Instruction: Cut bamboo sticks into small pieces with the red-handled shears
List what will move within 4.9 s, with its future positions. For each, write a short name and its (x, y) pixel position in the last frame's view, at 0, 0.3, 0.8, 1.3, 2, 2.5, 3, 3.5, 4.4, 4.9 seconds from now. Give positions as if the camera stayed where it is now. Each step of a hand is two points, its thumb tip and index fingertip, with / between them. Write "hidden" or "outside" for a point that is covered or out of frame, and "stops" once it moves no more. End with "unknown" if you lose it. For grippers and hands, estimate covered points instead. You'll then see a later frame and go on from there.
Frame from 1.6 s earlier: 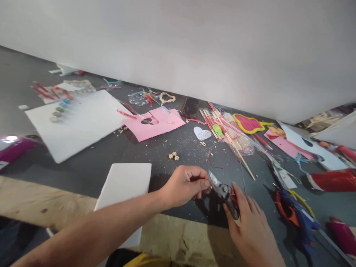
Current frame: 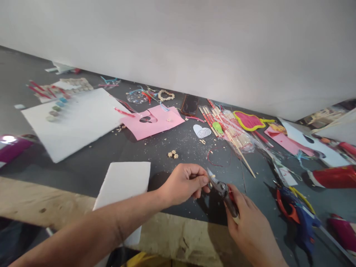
left hand: (211, 177)/(206, 186) (211, 178)/(208, 184) (210, 180)/(208, 188) (212, 181)/(207, 189) (209, 179)/(207, 187) (209, 177)/(206, 187) (210, 176)/(207, 186) (209, 178)/(208, 189) (213, 178)/(207, 190) (214, 183)/(212, 192)

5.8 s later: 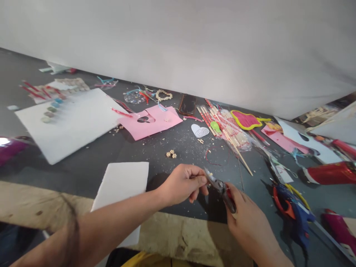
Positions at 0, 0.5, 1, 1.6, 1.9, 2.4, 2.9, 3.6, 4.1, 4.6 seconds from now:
left hand: (209, 178)/(206, 188) (209, 180)/(207, 189) (206, 177)/(205, 187) (210, 182)/(208, 192) (208, 178)/(208, 188) (208, 175)/(207, 188) (209, 178)/(205, 189) (208, 178)/(207, 187) (213, 185)/(208, 194) (209, 180)/(210, 189)
right hand: (230, 203)/(225, 184) (231, 204)/(225, 179) (231, 202)/(225, 183) (232, 207)/(224, 185) (232, 208)/(226, 188) (225, 205)/(218, 191) (231, 204)/(229, 178) (227, 204)/(223, 183) (231, 206)/(224, 179) (227, 205)/(223, 186)

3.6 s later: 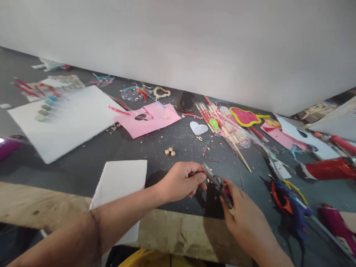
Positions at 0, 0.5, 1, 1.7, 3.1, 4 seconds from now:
left hand: (207, 176)/(206, 184) (211, 182)/(207, 191) (208, 177)/(209, 186) (206, 176)/(202, 191) (206, 171)/(202, 187) (210, 175)/(205, 185)
right hand: (226, 201)/(222, 181) (230, 203)/(223, 177) (227, 201)/(222, 183) (224, 203)/(213, 189) (221, 200)/(214, 185) (225, 196)/(224, 173)

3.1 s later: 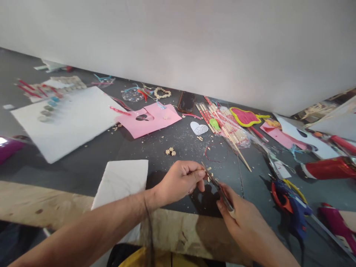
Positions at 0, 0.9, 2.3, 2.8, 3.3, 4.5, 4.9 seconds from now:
red-handled shears: (220, 190) (220, 182) (221, 191) (219, 184) (218, 189) stops
left hand: (206, 170)/(202, 186) (210, 174)/(205, 184) (206, 175)/(205, 187) (207, 178)/(205, 188) (209, 176)/(205, 187) (209, 176)/(205, 185) (209, 171)/(205, 182)
right hand: (221, 199)/(214, 184) (225, 195)/(224, 173) (222, 202)/(215, 184) (225, 198)/(223, 176) (223, 200)/(218, 185) (224, 199)/(219, 182) (219, 199)/(212, 185)

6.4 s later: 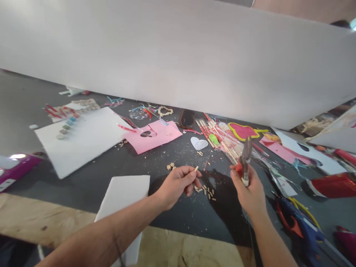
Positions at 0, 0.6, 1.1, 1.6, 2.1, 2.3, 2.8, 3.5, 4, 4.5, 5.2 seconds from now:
red-handled shears: (245, 160) (240, 163) (242, 165) (239, 166) (232, 172) (243, 172) (231, 170) (211, 174) (210, 175) (209, 175) (211, 182)
bamboo stick: (196, 169) (193, 168) (195, 172) (199, 175) (196, 170) (197, 171) (190, 161) (191, 162) (192, 167) (191, 168) (194, 168)
left hand: (198, 170)/(199, 175) (194, 170)/(192, 172) (196, 172)/(194, 175) (198, 174)/(199, 178) (197, 171)/(197, 175) (198, 171)/(198, 175) (191, 162)/(193, 165) (193, 162)/(192, 167) (195, 167)/(195, 173) (195, 167)/(194, 174) (196, 165)/(194, 175)
right hand: (233, 170)/(234, 166) (232, 173)/(231, 170) (232, 174)/(232, 173) (231, 176)/(232, 172) (230, 176)/(236, 170) (239, 172)/(236, 174) (227, 189)/(223, 171) (225, 195)/(213, 180) (224, 195)/(213, 180) (222, 193)/(214, 182) (220, 196)/(212, 174)

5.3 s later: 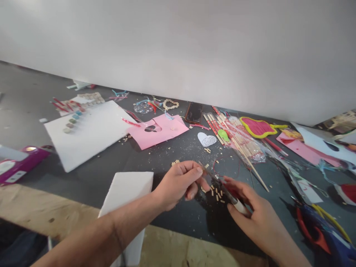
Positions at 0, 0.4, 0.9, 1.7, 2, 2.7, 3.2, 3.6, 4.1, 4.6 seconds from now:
bamboo stick: (204, 168) (197, 179) (195, 180) (208, 175) (207, 174) (205, 179) stops
left hand: (205, 167)/(203, 177) (204, 169)/(204, 179) (203, 171)/(204, 181) (207, 174)/(201, 186) (208, 174)/(203, 183) (210, 178)/(205, 191) (207, 174)/(203, 184) (208, 176)/(202, 190) stops
right hand: (231, 202)/(223, 182) (230, 212)/(218, 190) (230, 214)/(218, 191) (225, 204)/(223, 184) (227, 198)/(227, 179) (232, 201)/(227, 177) (233, 199)/(227, 173) (229, 198)/(226, 171) (231, 199)/(229, 188) (230, 199)/(228, 170)

